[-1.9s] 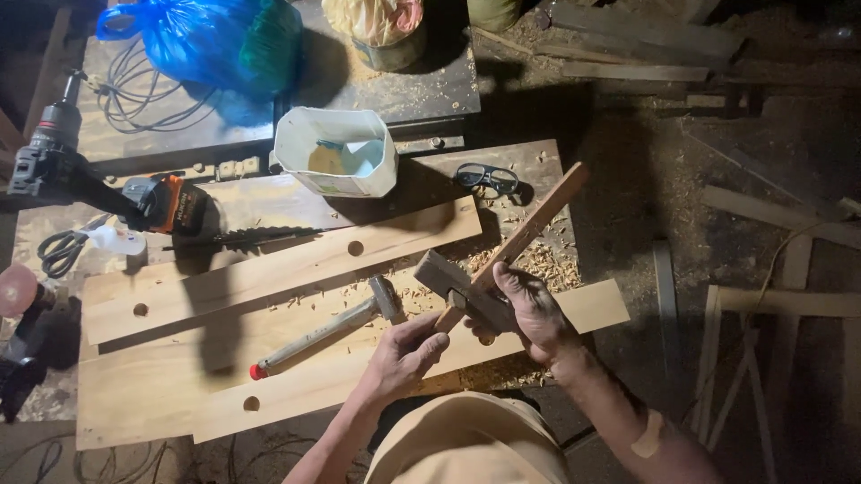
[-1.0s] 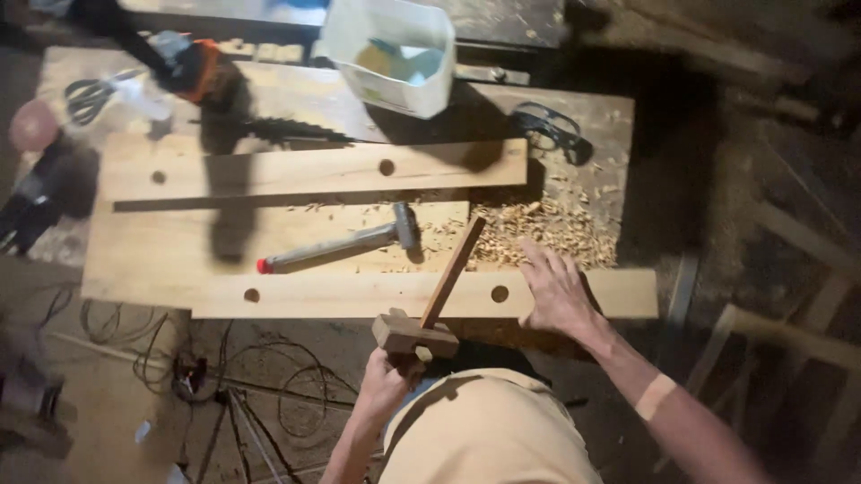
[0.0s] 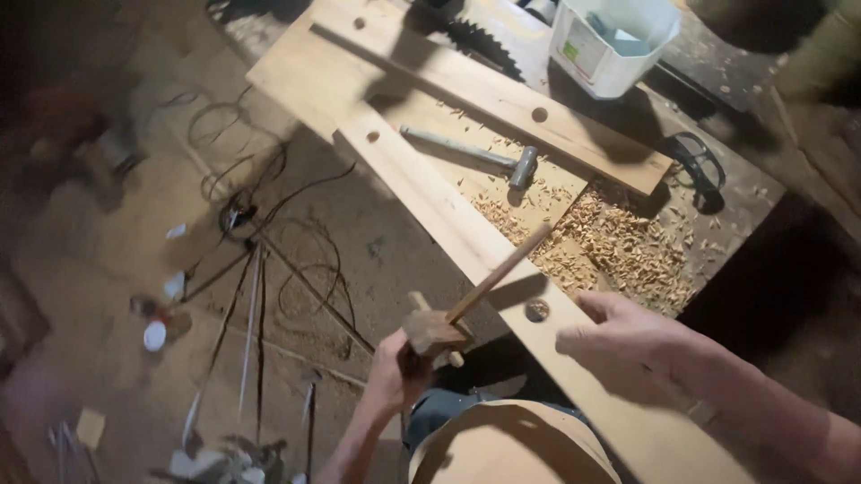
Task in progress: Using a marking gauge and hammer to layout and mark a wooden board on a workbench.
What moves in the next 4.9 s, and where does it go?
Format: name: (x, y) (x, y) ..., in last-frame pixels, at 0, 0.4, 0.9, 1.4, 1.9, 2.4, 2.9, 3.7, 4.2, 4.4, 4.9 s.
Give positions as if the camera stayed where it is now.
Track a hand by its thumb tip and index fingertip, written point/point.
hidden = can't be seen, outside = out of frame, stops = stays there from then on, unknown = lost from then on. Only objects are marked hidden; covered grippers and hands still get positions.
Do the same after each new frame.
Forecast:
wooden marking gauge: (436, 331) (465, 328) (453, 338) (457, 347) stops
long pale wooden board with two holes: (478, 245) (518, 288) (523, 289) (479, 286) (473, 277) (469, 276) (465, 272) (462, 267) stops
left hand: (424, 333)/(441, 323) (463, 350)/(453, 321) (463, 358)/(443, 344) (448, 378)/(442, 367) (449, 378)/(443, 361) (448, 388)/(438, 359) (449, 373)/(441, 353) (448, 354)/(440, 354) (460, 355)/(441, 332) (437, 350)/(437, 317) (450, 357)/(433, 337)
right hand: (558, 342)/(558, 334) (557, 347)/(550, 335) (569, 375)/(545, 350) (538, 311)/(507, 271) (535, 285)/(513, 283) (528, 284)/(504, 286) (522, 282)/(501, 285) (539, 267)/(511, 280) (548, 270)/(519, 291) (549, 265)/(510, 277) (544, 267)/(507, 280)

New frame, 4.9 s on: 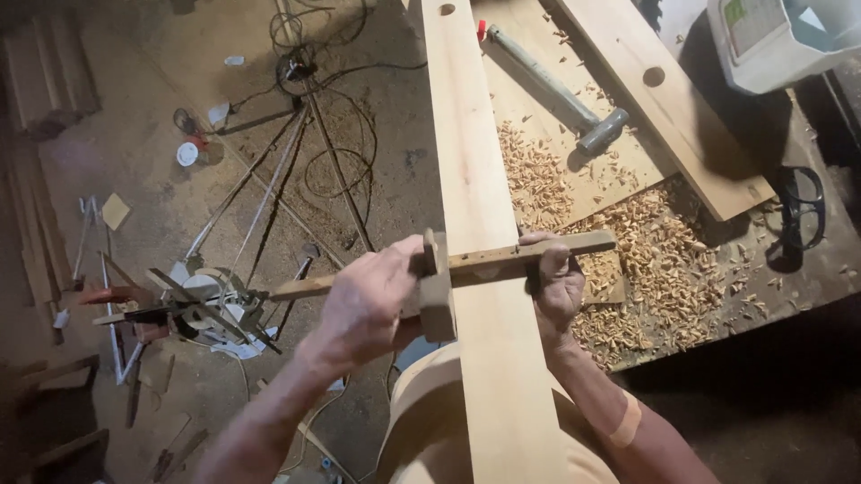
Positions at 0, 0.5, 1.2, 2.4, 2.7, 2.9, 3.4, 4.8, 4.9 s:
wooden marking gauge: (436, 281) (442, 275) (451, 268) (393, 224) (385, 52) (409, 79) (375, 29) (450, 261) (448, 261)
long pale wooden board with two holes: (479, 202) (483, 197) (489, 193) (484, 189) (486, 189) (487, 194) (486, 189) (500, 192) (499, 191)
left hand: (428, 286)/(420, 260) (429, 269)/(431, 255) (417, 267)/(426, 253) (400, 271)/(407, 249) (298, 68)/(382, 23) (360, 70)/(400, 77) (318, 26)/(368, 9) (459, 293)/(443, 257) (457, 286)/(444, 257)
right hand: (569, 243)/(524, 240) (564, 247)/(520, 246) (566, 242)/(542, 239) (545, 288)/(533, 286) (526, 292)/(503, 278) (521, 292)/(489, 262) (525, 295)/(493, 260) (602, 228)/(570, 201) (592, 230)/(565, 212)

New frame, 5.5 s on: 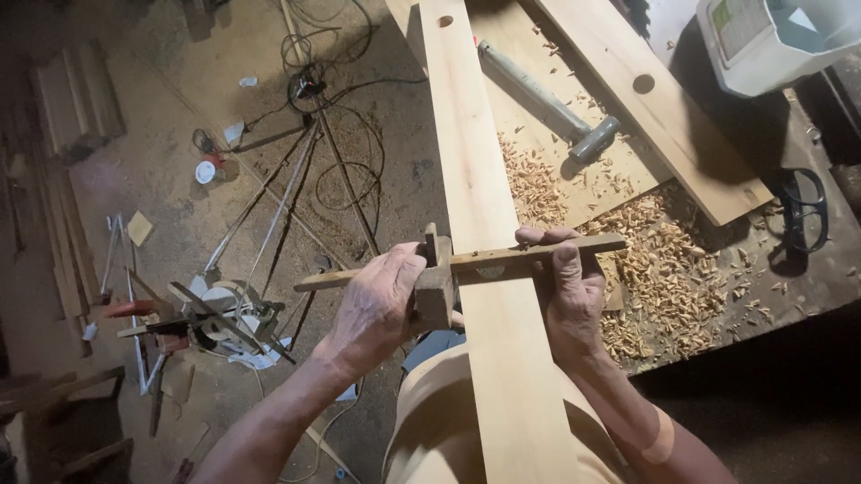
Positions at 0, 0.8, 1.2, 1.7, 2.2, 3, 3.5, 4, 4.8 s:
wooden marking gauge: (435, 277) (425, 174) (469, 175) (441, 249) (449, 252) (623, 317) (748, 218) (727, 234) (743, 301)
long pale wooden board with two holes: (480, 202) (478, 206) (493, 205) (487, 177) (490, 177) (559, 266) (523, 249) (501, 227) (576, 243)
left hand: (433, 302)/(432, 260) (408, 119)/(425, 153) (489, 122)/(470, 160) (457, 287)/(457, 222) (463, 292)/(465, 222) (664, 272)/(640, 262) (763, 176)/(729, 187) (726, 194)/(714, 198) (755, 277)/(750, 273)
right hand: (571, 245)/(548, 237) (503, 309)/(497, 254) (508, 297)/(491, 252) (545, 293)/(522, 276) (552, 292)/(541, 286) (650, 379)/(600, 319) (627, 357)/(568, 320) (532, 471)/(528, 474) (655, 335)/(639, 336)

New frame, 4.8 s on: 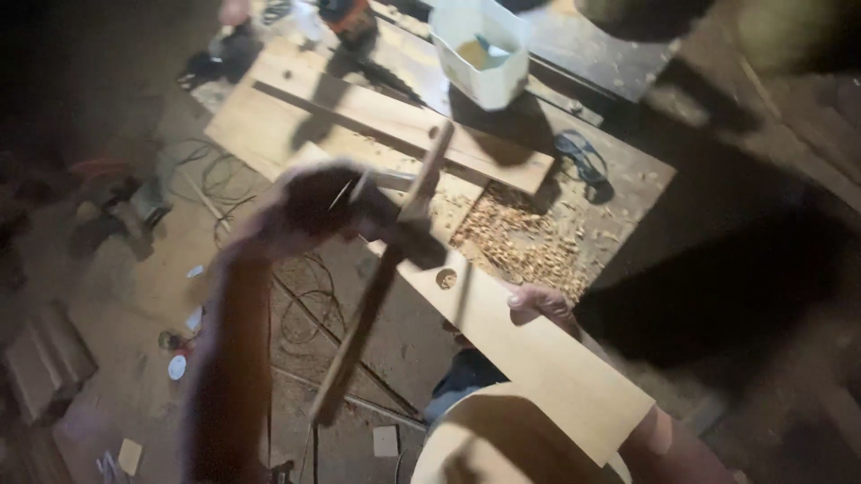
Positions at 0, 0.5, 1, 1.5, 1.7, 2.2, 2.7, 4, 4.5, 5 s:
wooden marking gauge: (401, 231) (340, 316) (317, 337) (319, 341) (319, 339) (309, 343) (292, 357) (328, 353) (334, 323) (302, 357)
long pale wooden board with two holes: (420, 258) (369, 256) (344, 273) (342, 280) (341, 282) (335, 282) (352, 273) (370, 274) (367, 267) (375, 259)
left hand: (388, 215)/(396, 215) (322, 346)/(354, 324) (310, 410)/(288, 339) (330, 383)/(314, 359) (326, 376)/(305, 340) (307, 352)/(293, 317) (290, 362)/(282, 315) (332, 350)/(321, 309) (352, 332)/(345, 316) (279, 361)/(294, 337)
right hand: (512, 294)/(504, 302) (450, 313)/(461, 321) (421, 342)/(441, 358) (426, 358)/(451, 374) (426, 360)/(442, 379) (421, 360)/(429, 368) (430, 335)/(423, 310) (451, 320)/(439, 315) (444, 318)/(428, 316) (457, 311)/(433, 333)

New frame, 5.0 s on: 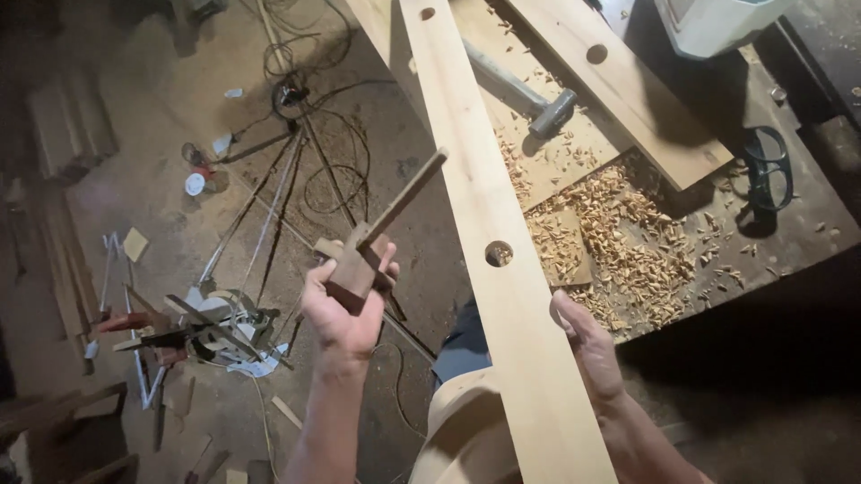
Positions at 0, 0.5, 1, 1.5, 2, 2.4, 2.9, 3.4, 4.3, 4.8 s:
wooden marking gauge: (357, 266) (433, 257) (634, 192) (658, 186) (686, 208) (436, 240) (455, 248) (449, 169) (499, 182) (459, 220)
long pale wooden board with two holes: (480, 188) (493, 189) (495, 218) (486, 203) (488, 204) (487, 204) (490, 215) (491, 216) (552, 249) (558, 243)
left hand: (332, 261)/(354, 239) (425, 269)/(422, 229) (631, 244)/(663, 209) (640, 233)/(690, 205) (675, 248)/(719, 228) (460, 259)/(442, 215) (482, 269)/(446, 224) (478, 186)/(454, 170) (528, 189)/(508, 171) (461, 224)/(446, 211)
right hand: (554, 295)/(512, 304) (572, 312)/(555, 311) (543, 323)/(512, 314) (540, 328)/(542, 338) (549, 330)/(524, 314) (539, 330)/(514, 310) (539, 349)/(516, 323) (542, 355)/(518, 338) (627, 402)/(596, 382) (574, 332)/(619, 284)

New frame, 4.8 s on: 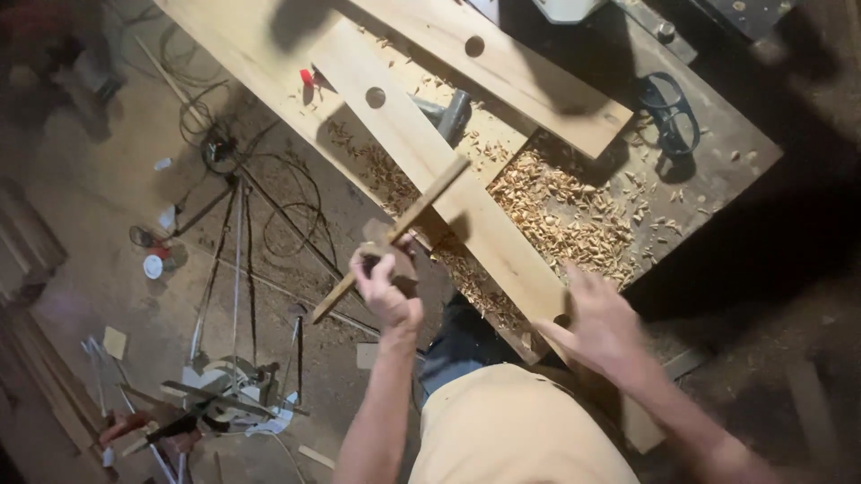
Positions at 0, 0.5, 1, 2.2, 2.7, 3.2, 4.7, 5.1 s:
wooden marking gauge: (389, 251) (348, 300) (395, 285) (412, 286) (409, 288) (408, 282) (293, 253) (376, 151)
long pale wooden board with two holes: (495, 242) (469, 243) (455, 275) (468, 270) stops
left hand: (392, 256)/(374, 246) (353, 303)/(336, 293) (416, 285)/(393, 278) (428, 287)/(419, 283) (422, 286)/(413, 284) (424, 279)/(415, 277) (324, 244)/(305, 234) (400, 180)/(396, 162)
right hand: (534, 325)/(563, 266) (478, 294)/(498, 237) (455, 312)/(453, 253) (467, 304)/(472, 245) (466, 302)/(470, 244) (467, 289)/(469, 239) (461, 301)/(460, 233) (463, 302)/(463, 237)

